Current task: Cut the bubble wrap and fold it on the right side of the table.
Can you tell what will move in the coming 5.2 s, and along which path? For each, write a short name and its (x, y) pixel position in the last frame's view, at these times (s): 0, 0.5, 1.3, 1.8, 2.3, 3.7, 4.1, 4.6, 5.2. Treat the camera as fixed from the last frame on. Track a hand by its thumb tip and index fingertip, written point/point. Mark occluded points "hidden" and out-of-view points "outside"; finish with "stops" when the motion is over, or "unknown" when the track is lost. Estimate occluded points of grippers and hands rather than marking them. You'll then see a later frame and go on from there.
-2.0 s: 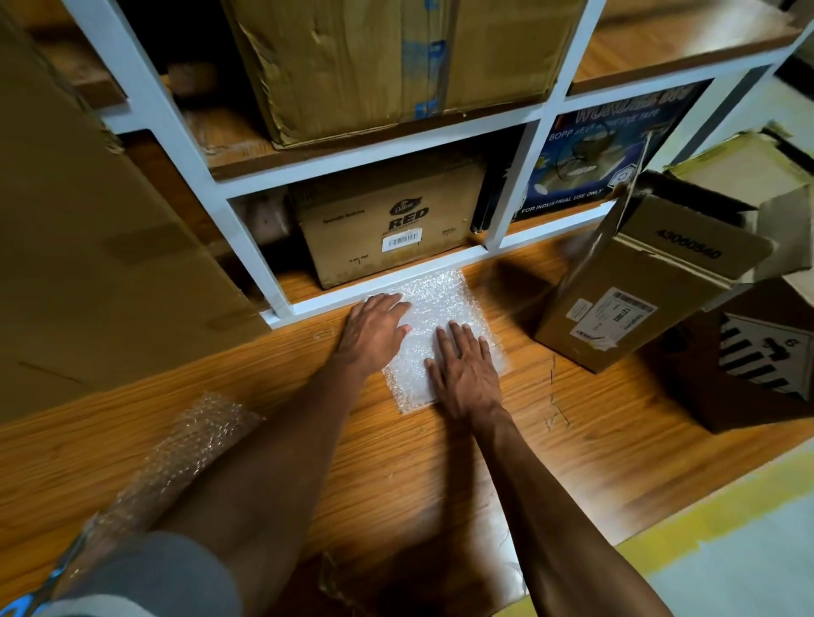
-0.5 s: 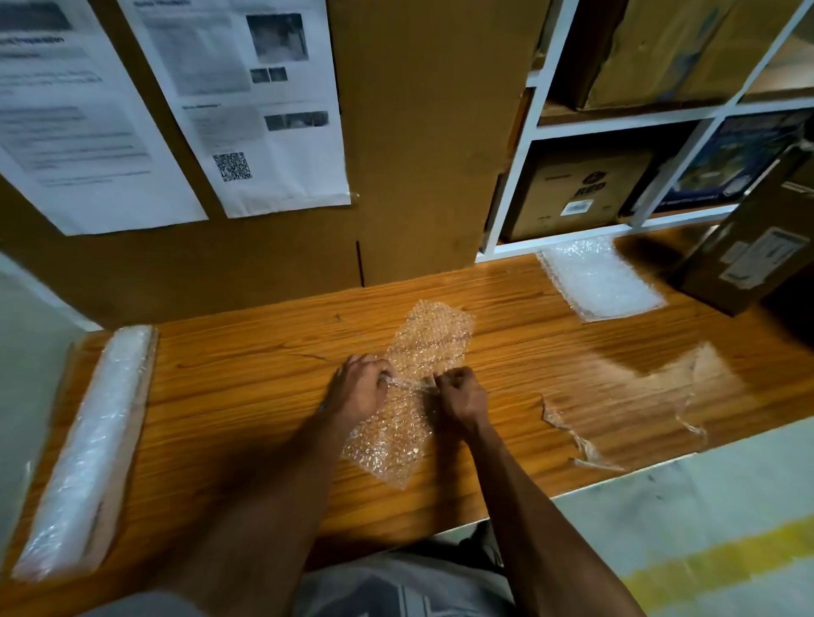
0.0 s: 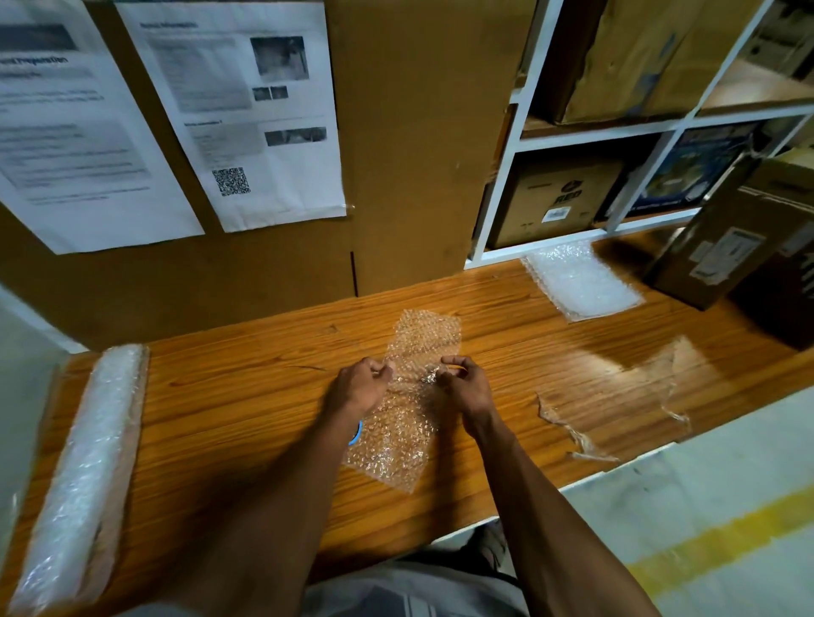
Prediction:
cut piece of bubble wrap: (407, 394) (403, 397) (428, 308) (445, 274) (448, 271) (478, 283) (501, 279) (555, 284) (567, 288)
left hand: (393, 363)/(384, 372) (395, 349)/(395, 334) (405, 270)/(407, 261) (413, 234)/(413, 224) (419, 219)/(417, 215) (472, 208)/(465, 232) (510, 222)/(504, 220) (555, 235)/(543, 230) (564, 244)/(560, 243)
right hand: (437, 375)/(441, 365) (437, 361)/(442, 347) (462, 285)/(468, 266) (488, 236)/(492, 223) (498, 214)/(497, 215) (512, 245)/(515, 253) (545, 255)/(538, 256) (593, 277)/(590, 278) (617, 272)/(618, 269)

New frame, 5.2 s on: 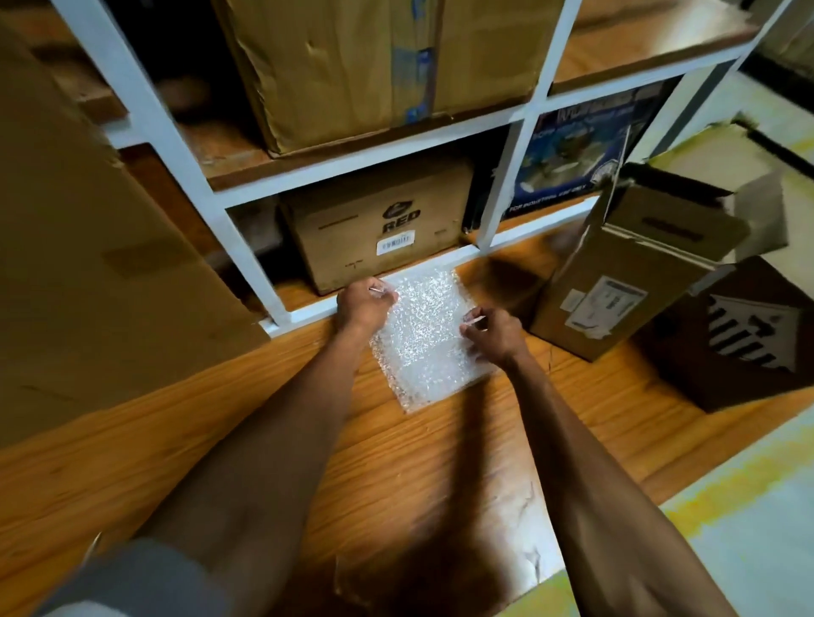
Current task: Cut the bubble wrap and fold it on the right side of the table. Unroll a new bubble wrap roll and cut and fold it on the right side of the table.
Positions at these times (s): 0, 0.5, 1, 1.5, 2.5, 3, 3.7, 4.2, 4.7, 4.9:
blue-handled scissors: (92, 550) (92, 550) (92, 550) (92, 550) outside outside outside outside outside outside
bubble wrap roll: outside outside outside outside outside outside outside outside outside (51, 616)
left hand: (395, 294)/(391, 293) (390, 298)/(382, 291) (363, 345)/(368, 338) (218, 451)/(225, 444) outside outside outside outside outside outside
right hand: (468, 330)/(470, 325) (465, 330)/(472, 319) (416, 366)/(427, 345) (276, 463)/(288, 443) outside outside outside outside outside outside/(93, 564)

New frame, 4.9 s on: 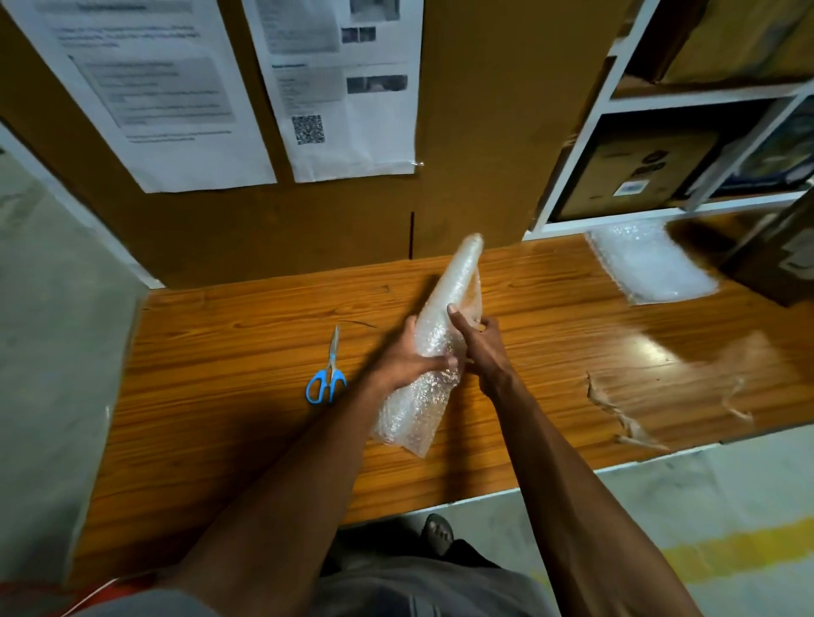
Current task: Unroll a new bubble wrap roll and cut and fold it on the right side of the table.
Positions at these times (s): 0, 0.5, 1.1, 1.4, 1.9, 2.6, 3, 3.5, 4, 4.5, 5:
blue-handled scissors: (329, 371) (329, 371) (329, 371) (329, 371) (329, 371) (329, 371) (329, 371) (333, 364) (337, 367) (424, 417) (459, 410)
bubble wrap roll: (435, 346) (451, 344) (431, 353) (428, 354) (424, 358) (395, 343) (377, 349) stops
left hand: (457, 365)/(428, 323) (488, 335)/(447, 319) (451, 331)/(423, 332) (450, 358)/(418, 331) (459, 358)/(437, 323) (429, 363)/(419, 328) (388, 354)/(385, 324) (339, 377)/(318, 370) (342, 375)/(334, 373) (429, 438)/(431, 417) (455, 444)/(453, 433)
right hand: (450, 308)/(467, 320) (510, 322)/(500, 319) (516, 345)/(525, 338) (504, 372)/(523, 354) (489, 367)/(498, 333) (463, 372)/(472, 340) (470, 368)/(479, 336) (441, 383)/(447, 353) (410, 385)/(418, 367) (438, 392)/(434, 384) (465, 389)/(453, 375)

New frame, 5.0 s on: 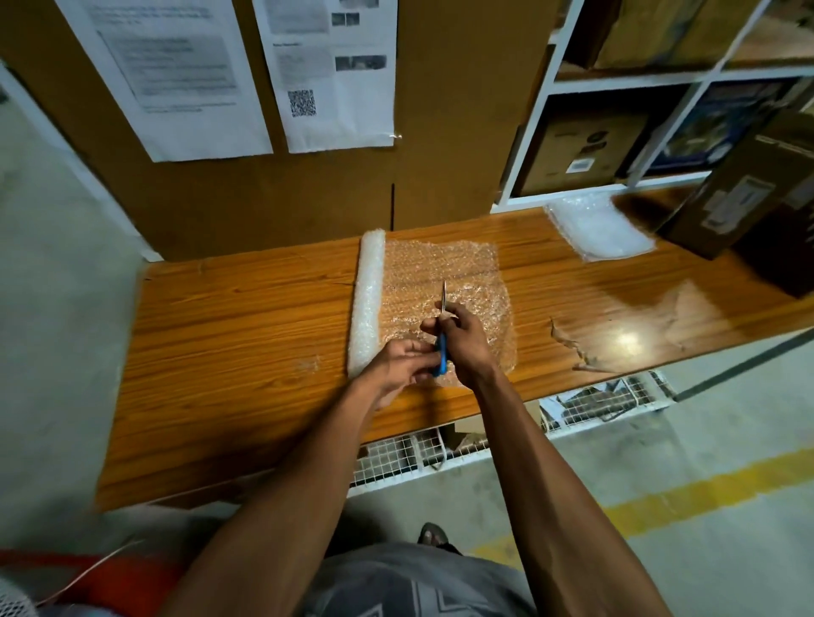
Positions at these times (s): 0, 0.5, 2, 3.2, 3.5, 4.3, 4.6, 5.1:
blue-handled scissors: (441, 340) (439, 369) (421, 408) (435, 401) (438, 397) (439, 394) stops
left hand: (439, 361)/(437, 356) (445, 380)/(449, 385) (434, 408)/(428, 429) (448, 403)/(445, 414) (451, 406)/(447, 413) (453, 400)/(446, 407) (453, 402)/(447, 404) (447, 393)/(451, 397)
right hand: (446, 318)/(435, 309) (456, 364)/(454, 386) (455, 383)/(449, 356) (461, 389)/(453, 353) (462, 386)/(453, 351) (464, 410)/(455, 356) (464, 398)/(451, 359) (450, 378)/(453, 347)

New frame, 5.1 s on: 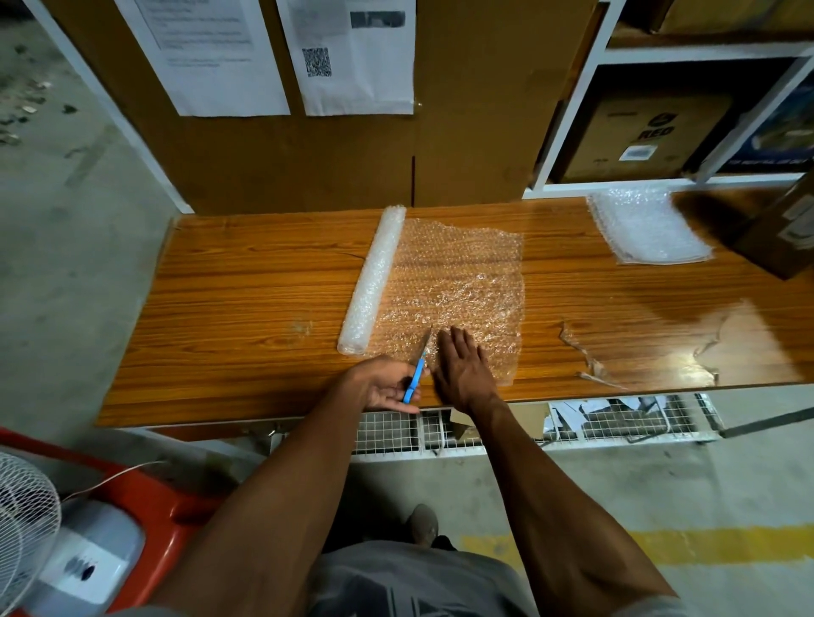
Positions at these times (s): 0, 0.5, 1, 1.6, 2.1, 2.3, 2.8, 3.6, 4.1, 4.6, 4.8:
blue-handled scissors: (417, 371) (424, 362) (434, 346) (434, 342) (436, 342) (438, 337) (439, 334) (445, 317) (444, 315) (453, 306) (454, 306)
left hand: (422, 378)/(426, 383) (426, 375)/(428, 377) (436, 353)/(440, 356) (447, 349)/(438, 355) (436, 352)/(442, 355) (436, 343)/(441, 348) (443, 344)/(446, 346) (449, 327)/(451, 329) (446, 325)/(448, 327) (453, 315)/(457, 321) (454, 320)/(457, 321)
right hand: (434, 364)/(445, 334) (434, 367)/(448, 332) (437, 372)/(450, 326) (438, 354)/(453, 323) (441, 364)/(455, 319) (438, 364)/(457, 319) (440, 364)/(462, 317) (446, 372)/(466, 306) (446, 331)/(463, 292) (447, 339)/(464, 295) (448, 342)/(465, 295)

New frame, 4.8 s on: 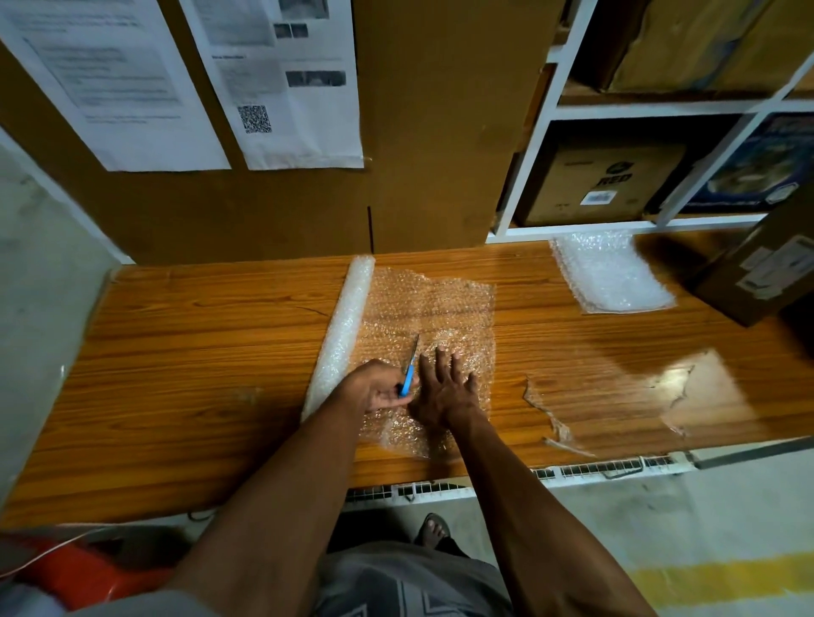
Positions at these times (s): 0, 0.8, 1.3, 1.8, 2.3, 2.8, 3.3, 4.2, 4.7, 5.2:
blue-handled scissors: (411, 370) (414, 366) (416, 362) (417, 356) (419, 353) (422, 340) (428, 330) (429, 318) (435, 311) (437, 307)
left hand: (411, 386)/(414, 387) (415, 371)/(422, 377) (415, 371)/(419, 378) (416, 370)/(419, 370) (416, 360)/(423, 364) (420, 355)/(428, 358) (424, 345)/(432, 347) (428, 331)/(433, 333) (438, 319)/(441, 323) (438, 315)/(442, 318)
right hand: (406, 407)/(425, 354) (408, 412)/(444, 346) (408, 415)/(445, 347) (413, 415)/(446, 347) (425, 367)/(445, 331) (424, 365)/(446, 331) (424, 367)/(444, 332) (435, 346)/(448, 315) stops

